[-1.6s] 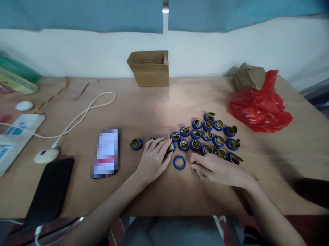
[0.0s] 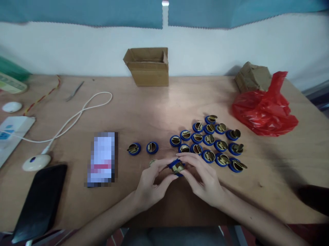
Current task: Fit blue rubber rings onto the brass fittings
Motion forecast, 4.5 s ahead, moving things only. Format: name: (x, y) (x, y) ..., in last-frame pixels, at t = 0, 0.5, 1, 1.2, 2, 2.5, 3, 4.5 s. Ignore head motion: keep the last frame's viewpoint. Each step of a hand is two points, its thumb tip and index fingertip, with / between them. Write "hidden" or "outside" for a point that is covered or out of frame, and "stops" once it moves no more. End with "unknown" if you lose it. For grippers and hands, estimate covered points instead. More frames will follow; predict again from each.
brass flap fitting: (178, 167) (176, 169) (175, 169) (174, 171) (176, 170) (177, 167) (176, 168) (186, 158)
left hand: (174, 175)/(174, 160) (175, 175)/(174, 159) (179, 178)/(173, 160) (179, 178)/(175, 162) (177, 175)/(177, 161) (177, 175)/(178, 161) (169, 170)/(175, 157) (180, 176)/(183, 158)
right hand: (184, 170)/(179, 160) (182, 170)/(178, 161) (182, 169)/(177, 161) (182, 169)/(177, 162) (184, 167)/(180, 166) (185, 170)/(179, 169) (187, 164)/(184, 161) (191, 165)/(193, 169)

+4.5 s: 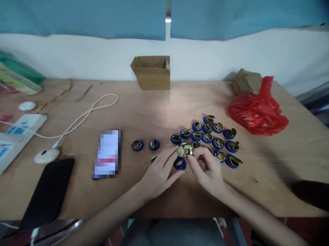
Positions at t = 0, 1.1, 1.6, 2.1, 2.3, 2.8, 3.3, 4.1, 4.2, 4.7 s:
brass flap fitting: (185, 150) (149, 158) (141, 167) stops
brass flap fitting: (137, 144) (137, 144) (137, 144) (139, 144) (139, 140) (176, 158) (177, 162) (180, 166) stops
blue rubber ring: (137, 146) (137, 146) (137, 146) (141, 145) (142, 141) (176, 154) (177, 157) (179, 161) stops
left hand: (180, 169)/(183, 152) (151, 163)/(152, 151) (146, 167)/(146, 160) (139, 145)/(140, 148) (140, 142)/(141, 141) (181, 163)/(175, 155) (184, 174)/(183, 153) (184, 173)/(184, 156) (184, 172)/(184, 155) (181, 172)/(181, 155)
right hand: (190, 157)/(192, 161) (193, 156)/(190, 154) (189, 158)/(186, 158) (186, 158)/(183, 159) (185, 158)/(182, 159) (182, 167)/(184, 160) (185, 164)/(184, 158) (187, 161)/(183, 158) (188, 161)/(184, 159) (185, 160)/(184, 162)

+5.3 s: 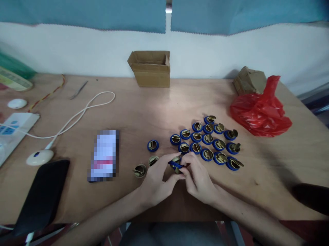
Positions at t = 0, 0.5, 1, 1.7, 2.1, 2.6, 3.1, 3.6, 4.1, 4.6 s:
brass flap fitting: (176, 164) (178, 161) (182, 158) (184, 153) (178, 161) (151, 146) (144, 150) (138, 153) (133, 156) (133, 156)
brass flap fitting: (153, 145) (153, 145) (153, 145) (153, 145) (153, 145) (153, 145) (153, 145) (154, 143) (175, 163) (178, 164)
blue rubber ring: (153, 146) (153, 146) (153, 146) (153, 146) (153, 146) (153, 146) (153, 146) (156, 144) (177, 160) (178, 161)
left hand: (179, 170)/(180, 155) (175, 167)/(177, 148) (179, 169)/(176, 151) (177, 169)/(177, 150) (174, 167)/(178, 152) (157, 152)/(156, 139) unknown
right hand: (184, 166)/(182, 169) (184, 160)/(185, 162) (184, 160)/(189, 166) (189, 163)/(185, 162) (183, 170)/(177, 166) (191, 160)/(188, 159) (191, 159)/(188, 159) (190, 159)/(187, 159) (182, 170)/(182, 160) (184, 166)/(184, 155)

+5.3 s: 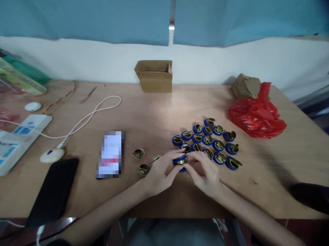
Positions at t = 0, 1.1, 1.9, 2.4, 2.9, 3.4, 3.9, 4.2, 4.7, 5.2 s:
brass flap fitting: (180, 161) (181, 162) (181, 165) (179, 164) (180, 165) (180, 164) (178, 163) (179, 161) (183, 156) (193, 148)
blue rubber ring: (179, 159) (180, 160) (181, 160) (179, 159) (180, 161) (180, 161) (179, 163) (181, 164) (179, 158) (169, 150)
left hand: (180, 165)/(184, 155) (181, 170)/(183, 155) (186, 177)/(184, 157) (187, 178)/(182, 156) (188, 179)/(180, 160) (186, 176)/(181, 159) (181, 170)/(179, 156) (178, 164)/(183, 155) (182, 166)/(184, 149) (175, 156)/(172, 145)
right hand: (186, 164)/(186, 157) (187, 164)/(187, 157) (189, 163)/(188, 163) (186, 161)/(187, 160) (189, 163)/(187, 163) (188, 166)/(186, 168) (195, 163)/(190, 162) (187, 159)/(183, 154) (186, 160)/(190, 166) (197, 153)/(199, 158)

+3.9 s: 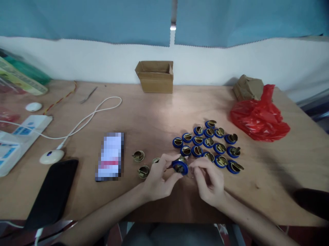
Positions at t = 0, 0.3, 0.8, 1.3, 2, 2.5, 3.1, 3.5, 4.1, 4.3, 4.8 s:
brass flap fitting: (178, 167) (179, 165) (184, 161) (194, 152) (187, 155) (168, 146) (146, 147) stops
blue rubber ring: (179, 167) (181, 168) (179, 162) (170, 154) (180, 167) (184, 173) stops
brass flap fitting: (178, 141) (178, 141) (178, 141) (178, 141) (178, 141) (178, 141) (178, 141) (178, 141) (175, 147) (181, 158) (182, 161)
blue rubber ring: (178, 143) (178, 143) (178, 143) (178, 143) (178, 143) (178, 143) (178, 143) (178, 143) (181, 150) (185, 160) (182, 158)
left hand: (181, 174)/(179, 160) (178, 168)/(184, 159) (183, 169)/(184, 152) (176, 159)/(172, 148) (180, 167)/(182, 150) (169, 153)/(168, 138) (150, 146)/(149, 146) (172, 146)/(174, 140) (180, 152)/(183, 143) (185, 164)/(188, 151) (185, 164)/(180, 159)
right hand: (196, 167)/(191, 166) (188, 162)/(184, 157) (186, 164)/(191, 170) (198, 157)/(200, 161) (190, 165)/(189, 165) (189, 167)/(186, 165) (192, 163)/(189, 164) (196, 160)/(193, 161) (191, 162)/(191, 156) (185, 169)/(189, 160) (182, 175)/(188, 156)

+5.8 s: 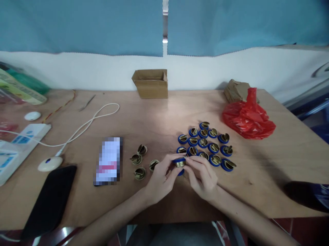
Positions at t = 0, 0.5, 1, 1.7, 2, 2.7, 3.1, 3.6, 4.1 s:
brass flap fitting: (179, 163) (180, 165) (180, 163) (180, 158) (180, 159) (180, 159) (181, 161) (186, 147) (186, 150)
blue rubber ring: (179, 161) (179, 163) (180, 163) (179, 163) (179, 164) (179, 168) (183, 170) (181, 170) (174, 165)
left hand: (180, 166)/(184, 157) (179, 168)/(184, 158) (178, 168)/(180, 156) (171, 163)/(172, 162) (172, 164)/(173, 162) (173, 166)/(176, 165) (174, 171)/(180, 168) (174, 168)/(182, 163) (170, 162)/(168, 165)
right hand: (188, 165)/(186, 159) (187, 165)/(185, 159) (187, 166)/(185, 161) (182, 167)/(184, 159) (183, 166)/(184, 161) (194, 156)/(185, 167) (196, 154)/(190, 164) (202, 155)/(191, 152) (198, 154)/(190, 153)

